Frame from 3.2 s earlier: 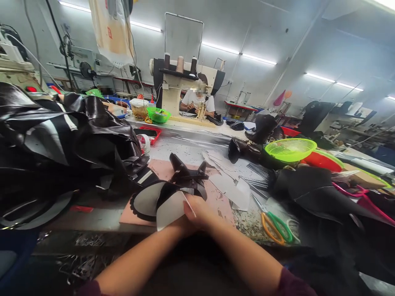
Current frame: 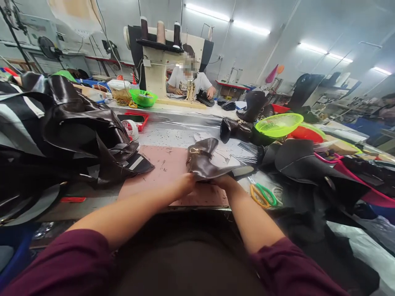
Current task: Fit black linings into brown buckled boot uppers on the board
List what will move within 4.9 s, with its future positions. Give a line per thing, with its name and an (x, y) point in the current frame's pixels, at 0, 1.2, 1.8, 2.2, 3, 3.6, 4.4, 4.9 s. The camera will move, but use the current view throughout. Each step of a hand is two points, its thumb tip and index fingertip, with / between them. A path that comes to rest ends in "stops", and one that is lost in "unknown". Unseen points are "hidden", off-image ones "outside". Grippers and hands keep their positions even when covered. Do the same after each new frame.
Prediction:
brown buckled boot upper: (209, 164) (203, 158) (194, 153) (156, 154) (178, 164) (179, 204) (181, 210) (189, 217)

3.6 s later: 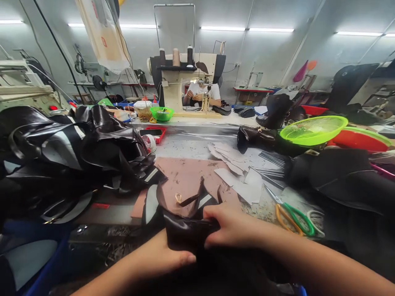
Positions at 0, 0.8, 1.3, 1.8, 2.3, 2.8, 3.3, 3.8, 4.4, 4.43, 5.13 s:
brown buckled boot upper: (185, 224) (185, 232) (193, 242) (188, 234) (182, 222) (181, 226) (182, 228) (183, 229) (184, 208) (183, 205) (184, 168)
left hand: (195, 254)/(201, 227) (199, 251)/(201, 244) (201, 261)/(210, 253) (205, 272)/(207, 245) (194, 251)/(197, 233) (196, 250)/(198, 235) (197, 265)/(199, 258) (197, 263)/(202, 260) (179, 198)/(191, 196) (178, 194)/(191, 193) (176, 181)/(182, 175)
right hand: (206, 246)/(208, 228) (219, 260)/(205, 253) (221, 261)/(208, 246) (213, 238)/(203, 234) (209, 233)/(209, 228) (204, 242)/(207, 230) (197, 236)/(207, 222) (199, 239)/(206, 227) (214, 193)/(202, 183) (211, 201)/(198, 189) (200, 197)/(204, 167)

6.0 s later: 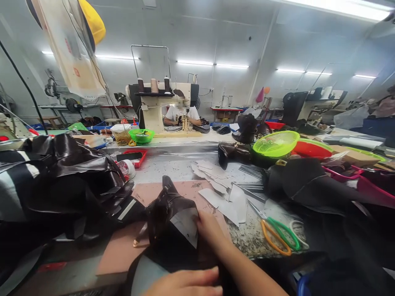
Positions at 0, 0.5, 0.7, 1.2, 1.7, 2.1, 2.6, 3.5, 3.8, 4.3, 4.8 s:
brown buckled boot upper: (172, 226) (176, 220) (175, 226) (173, 246) (173, 246) (173, 246) (173, 246) (168, 265) (168, 265) (170, 264) (170, 262)
black lining strip: hidden hidden (233, 187) (221, 192) (201, 214) (193, 227) (150, 223) (142, 289) (141, 294) (145, 290) (150, 278)
right hand: (193, 217)/(188, 218) (233, 181)/(234, 179) (233, 181)/(233, 182) (223, 189)/(223, 188) (203, 213)/(200, 215) (224, 215)/(226, 224) (193, 197)/(171, 204) (170, 288)/(174, 280) (170, 291)/(173, 279) (174, 288)/(175, 276) (177, 279)/(177, 266)

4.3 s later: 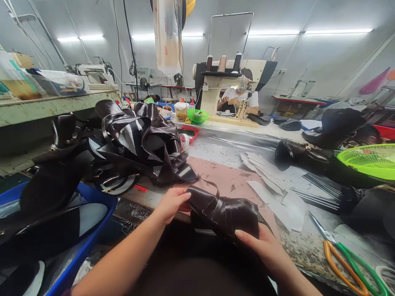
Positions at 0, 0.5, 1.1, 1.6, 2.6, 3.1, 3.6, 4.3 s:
brown buckled boot upper: (226, 214) (225, 213) (227, 209) (227, 206) (233, 172) (235, 182) (232, 180) (237, 174)
left hand: (196, 194)/(194, 197) (196, 192)/(194, 192) (222, 208)/(218, 204) (235, 217)/(230, 212) (219, 169)/(215, 165) (247, 251)/(250, 226) unknown
right hand: (236, 229)/(231, 223) (236, 225)/(231, 218) (241, 223)/(236, 214) (241, 223)/(235, 218) (278, 196)/(289, 208) (253, 201)/(250, 189) (298, 181)/(291, 179) (249, 192)/(245, 199)

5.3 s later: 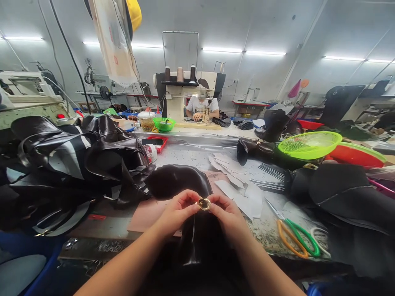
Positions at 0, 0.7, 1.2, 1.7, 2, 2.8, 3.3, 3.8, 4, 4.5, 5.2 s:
brown buckled boot upper: (188, 193) (187, 195) (187, 199) (185, 198) (186, 196) (193, 199) (196, 200) (198, 198) (198, 197) (195, 197) (195, 196)
left hand: (201, 205)/(199, 202) (207, 220)/(209, 220) (203, 225)/(206, 221) (200, 228)/(200, 225) (198, 232)/(197, 228) (203, 233)/(198, 235) (211, 234)/(214, 223) (213, 233)/(211, 225) (212, 232)/(212, 225) (211, 236)/(216, 228) (209, 233)/(213, 228)
right hand: (207, 204)/(206, 201) (207, 213)/(202, 219) (221, 208)/(211, 208) (206, 207)/(197, 208) (198, 215)/(196, 215) (216, 236)/(213, 237) (231, 244)/(232, 251) (220, 231)/(219, 226) (220, 231)/(220, 235) (214, 231)/(212, 218) (223, 238)/(213, 220)

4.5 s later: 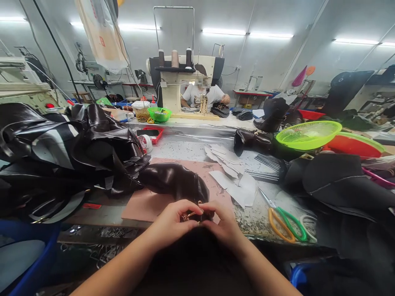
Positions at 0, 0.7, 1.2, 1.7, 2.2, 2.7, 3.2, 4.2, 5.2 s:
left hand: (197, 224)/(202, 217) (196, 221)/(200, 216) (192, 226)/(202, 211) (195, 221)/(195, 219) (191, 222)/(194, 215) (192, 222)/(189, 219) (192, 221)/(198, 215) (196, 208)/(195, 212) (192, 205)/(193, 209)
right hand: (201, 219)/(200, 207) (210, 225)/(200, 209) (204, 217)/(203, 215) (197, 217)/(199, 215) (196, 214)/(198, 215) (200, 213)/(203, 219) (199, 211)/(201, 216) (199, 214)/(203, 220) (201, 221)/(197, 211)

